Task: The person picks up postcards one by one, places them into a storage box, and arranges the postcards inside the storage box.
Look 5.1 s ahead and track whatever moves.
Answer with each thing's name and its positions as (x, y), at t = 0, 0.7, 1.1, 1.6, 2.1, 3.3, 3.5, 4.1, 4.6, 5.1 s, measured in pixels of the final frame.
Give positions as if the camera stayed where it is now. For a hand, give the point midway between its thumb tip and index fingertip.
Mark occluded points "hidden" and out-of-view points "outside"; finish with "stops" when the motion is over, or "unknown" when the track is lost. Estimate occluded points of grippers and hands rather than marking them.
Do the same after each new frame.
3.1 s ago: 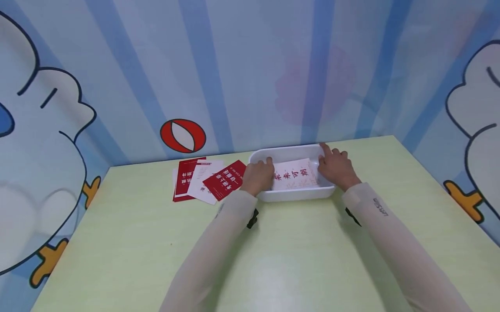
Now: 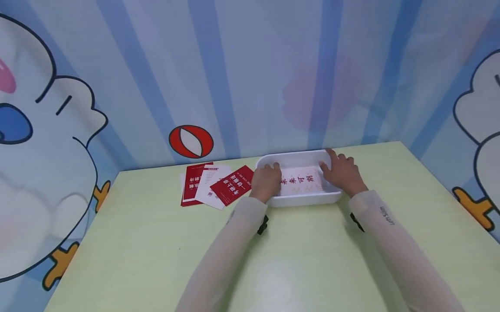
left hand: (275, 176) (274, 176) (279, 171) (273, 155) (252, 155) (230, 172) (227, 175) (225, 181) stops

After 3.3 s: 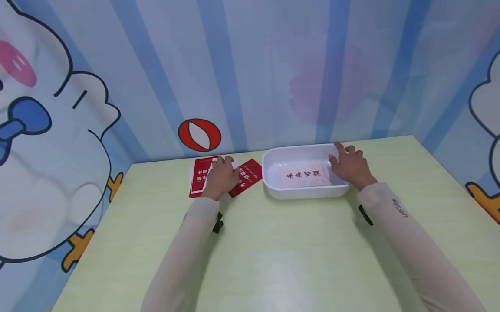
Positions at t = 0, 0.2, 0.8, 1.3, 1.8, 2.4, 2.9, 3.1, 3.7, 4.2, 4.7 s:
red postcard with white characters: (242, 177) (242, 177) (241, 178) (241, 177) (241, 176) (241, 174) (239, 170) (237, 168) (235, 161) (234, 159) (241, 156)
left hand: (237, 166) (235, 169) (232, 175) (231, 175) (232, 175) (232, 172) (228, 168) (225, 165) (221, 159) (222, 157) (229, 155)

